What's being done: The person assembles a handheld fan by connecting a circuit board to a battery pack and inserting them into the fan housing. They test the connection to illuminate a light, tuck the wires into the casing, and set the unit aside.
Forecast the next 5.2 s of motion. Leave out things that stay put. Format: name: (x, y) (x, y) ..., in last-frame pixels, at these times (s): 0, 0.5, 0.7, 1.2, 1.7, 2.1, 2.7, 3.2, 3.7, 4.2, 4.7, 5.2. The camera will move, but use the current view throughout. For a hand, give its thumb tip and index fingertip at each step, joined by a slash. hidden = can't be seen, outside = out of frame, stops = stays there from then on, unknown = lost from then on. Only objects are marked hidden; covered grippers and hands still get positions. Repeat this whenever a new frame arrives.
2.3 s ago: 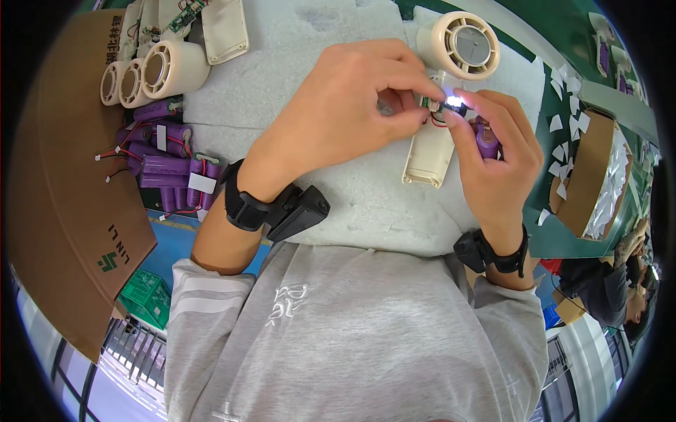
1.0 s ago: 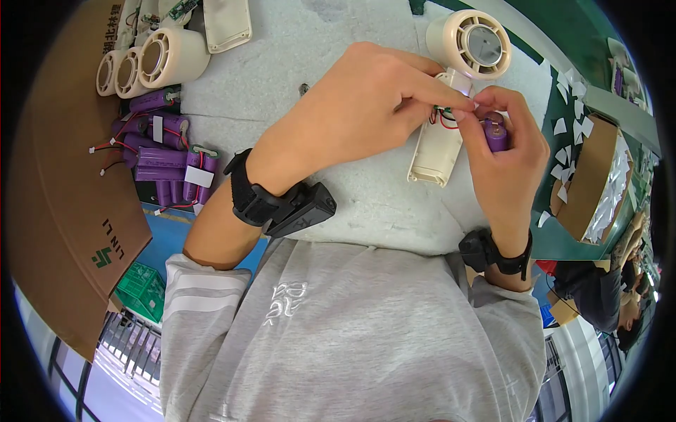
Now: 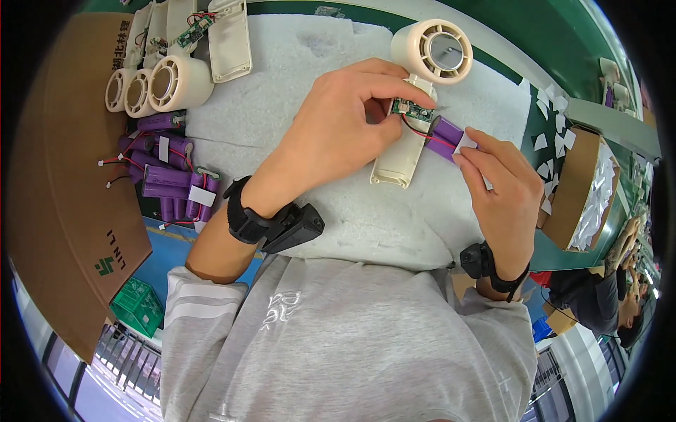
purple battery pack: (452, 141) (454, 140) (452, 137) (451, 136) (452, 139) (453, 145) (456, 159) (474, 194) (432, 177) (424, 158) (417, 150) (409, 168)
white adhesive backing paper: (466, 145) (465, 142) (466, 138) (463, 134) (462, 136) (538, 144) hidden hidden hidden hidden hidden hidden
left hand: (386, 119)/(423, 106) (390, 117)/(425, 103) (389, 114)/(425, 100) (392, 114)/(430, 99) (396, 114)/(425, 101) (382, 120)/(418, 103) (388, 118)/(422, 96) (396, 130)/(418, 107) (390, 123)/(423, 105) (382, 120)/(423, 107) (390, 147)/(424, 105) (388, 152)/(421, 103)
right hand: (463, 156)/(469, 150) (470, 154)/(473, 147) (467, 156)/(473, 148) (460, 151)/(462, 141) (465, 152)/(470, 148) (543, 154)/(549, 150) (441, 172)/(438, 118) (467, 257)/(424, 143) (418, 218)/(418, 145) (404, 191)/(417, 158) (393, 185)/(412, 158) (393, 187)/(405, 132)

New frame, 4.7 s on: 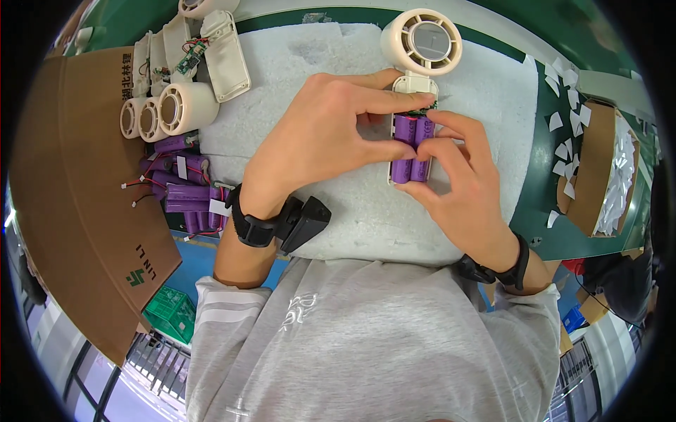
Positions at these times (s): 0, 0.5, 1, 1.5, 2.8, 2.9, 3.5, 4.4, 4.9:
purple battery pack: (411, 149) (404, 169) hidden hidden hidden hidden hidden hidden hidden
purple battery pack: (220, 208) (220, 208) (220, 208) (220, 208) (485, 98) (483, 101) (504, 120) (463, 170) (456, 176)
small green circuit board: hidden hidden hidden hidden hidden hidden (396, 129) (408, 134) (415, 146)
left hand: (397, 145)/(424, 98) (396, 150)/(423, 97) (389, 84)/(387, 34) (374, 61)/(368, 24) (430, 186)/(440, 153) (415, 165)/(422, 130) (406, 155)/(412, 132) (414, 157)/(426, 128) (383, 140)/(413, 132)
right hand: (406, 183)/(420, 154) (407, 185)/(409, 129) unknown

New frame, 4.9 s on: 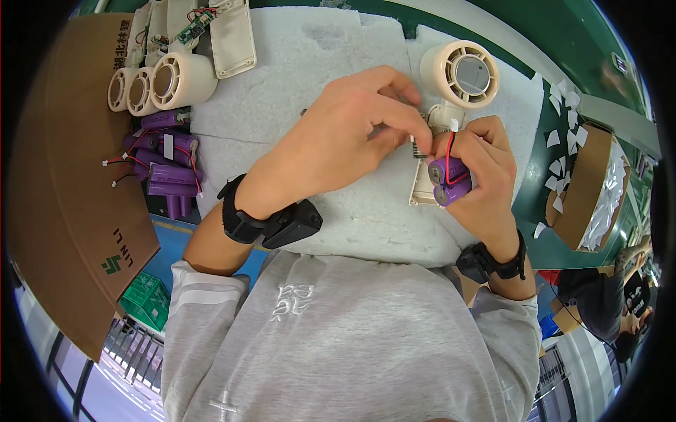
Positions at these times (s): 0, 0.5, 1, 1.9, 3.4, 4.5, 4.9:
purple battery pack: (451, 179) (473, 184) (457, 197) (486, 166) (478, 168) stops
small green circuit board: (419, 146) (410, 138) (407, 130) (405, 129) (423, 122) (451, 132) (449, 135)
left hand: (388, 136)/(420, 132) (404, 159)/(423, 148) (428, 154)/(420, 148) (425, 152)/(422, 140) (407, 149)/(425, 114) (412, 139)/(437, 123) (413, 138)/(436, 124)
right hand: (434, 161)/(441, 153) (437, 169)/(444, 154) (437, 183)/(438, 163) (440, 155)/(447, 139) (437, 156)/(441, 145) (439, 145)/(455, 117) (445, 144)/(454, 115)

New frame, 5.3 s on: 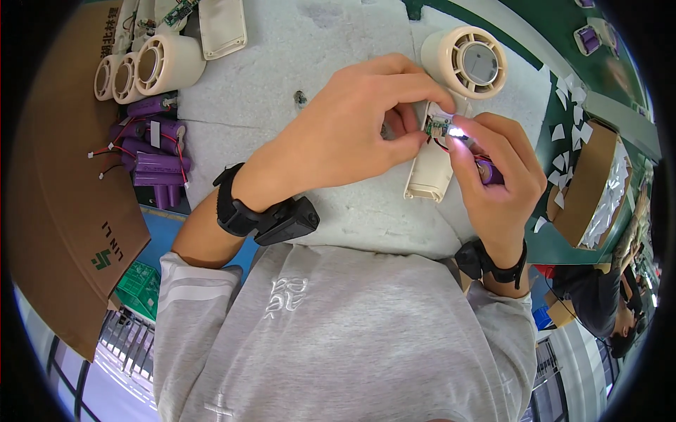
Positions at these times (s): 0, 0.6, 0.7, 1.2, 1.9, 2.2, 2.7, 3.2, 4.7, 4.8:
purple battery pack: (488, 170) (489, 166) (489, 166) (486, 165) (487, 165) (478, 164) (474, 154) stops
small green circuit board: (447, 129) (448, 124) (448, 124) (446, 121) (444, 124) (449, 126) (438, 121) (437, 116) (431, 115) (430, 116)
white adhesive backing paper: hidden hidden hidden hidden hidden (484, 182) (485, 150) stops
left hand: (407, 131)/(445, 106) (411, 125)/(447, 104) (411, 124)/(446, 103) (412, 117)/(446, 101) (423, 136)/(456, 114) (420, 135)/(454, 117) (414, 133)/(443, 114) (407, 126)/(442, 110) (402, 122)/(448, 113) (401, 123)/(448, 113)
right hand: (455, 143)/(460, 124) (457, 136)/(464, 118) (457, 136)/(464, 118) (457, 133)/(465, 117) (448, 143)/(466, 128) (445, 163)/(469, 139) (480, 171)/(488, 165) (480, 170)/(487, 168) (481, 171)/(488, 168) (484, 171)/(494, 169)

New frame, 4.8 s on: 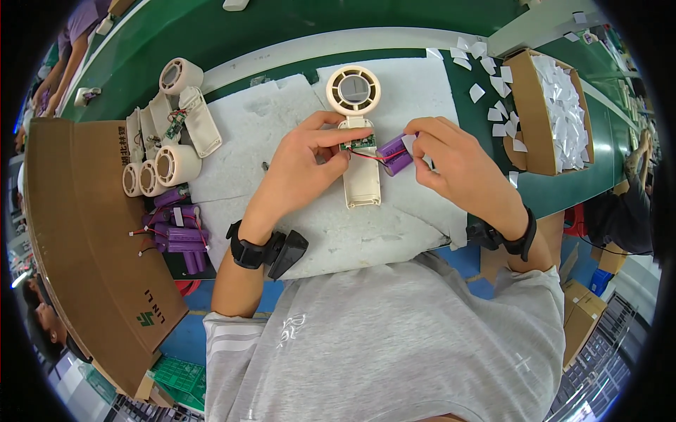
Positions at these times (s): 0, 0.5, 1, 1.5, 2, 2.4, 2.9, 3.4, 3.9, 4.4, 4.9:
cream handheld fan housing: (358, 137) (358, 137) (358, 137) (358, 137) (358, 137) (358, 137) (358, 137) (358, 137) (334, 126) (327, 136) outside
purple battery pack: (400, 152) (409, 152) (400, 174) (408, 173) (376, 190) (373, 184) (375, 185) (382, 181) (384, 170) (379, 158) outside
left hand: (341, 158)/(369, 133) (347, 157)/(373, 131) (336, 151)/(358, 123) (343, 159)/(359, 125) (342, 154)/(360, 127) (339, 152)/(360, 128) (340, 149)/(362, 128) (342, 150)/(361, 129) (349, 163)/(360, 125) (351, 165)/(363, 124) (216, 162)/(188, 140)
right hand: (421, 160)/(424, 154) (562, 102)/(569, 89) (411, 189)/(380, 150) (429, 211)/(376, 146) (392, 219)/(362, 158) (383, 205)/(358, 159) (377, 206)/(360, 158) (373, 201)/(371, 174) (368, 193)/(356, 135) (372, 193)/(356, 149) (352, 111)/(335, 80)

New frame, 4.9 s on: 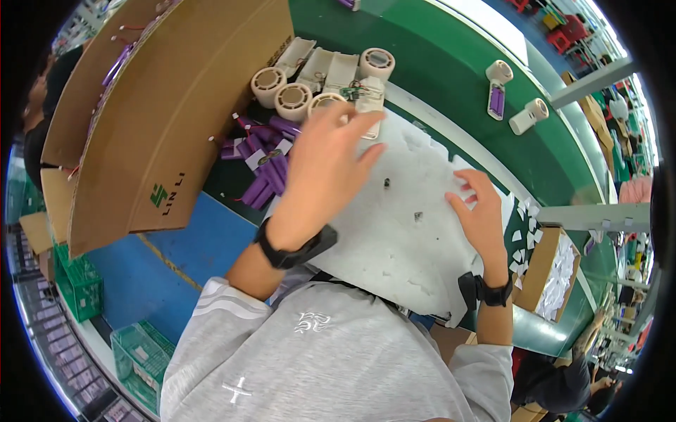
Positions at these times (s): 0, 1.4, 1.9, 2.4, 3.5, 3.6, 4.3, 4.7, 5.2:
purple battery pack: (276, 174) (494, 230) (463, 231) (457, 242) (452, 243) (452, 243) (481, 248) (456, 276) (474, 245)
left hand: (372, 148)/(375, 116) (451, 232)/(472, 205) (434, 231)/(447, 205) (433, 222)/(441, 213) (423, 212)/(446, 212) (422, 213)/(444, 214) (437, 223)/(443, 219) (447, 229)/(446, 221) (443, 221)/(447, 216)
right hand: (453, 195)/(459, 169) (497, 208)/(481, 207) (447, 223)/(457, 215) (444, 228)/(451, 219) (442, 233)/(448, 225) (441, 234)/(448, 225) (458, 236)/(460, 240) (445, 252)/(449, 271) (454, 229)/(454, 223)

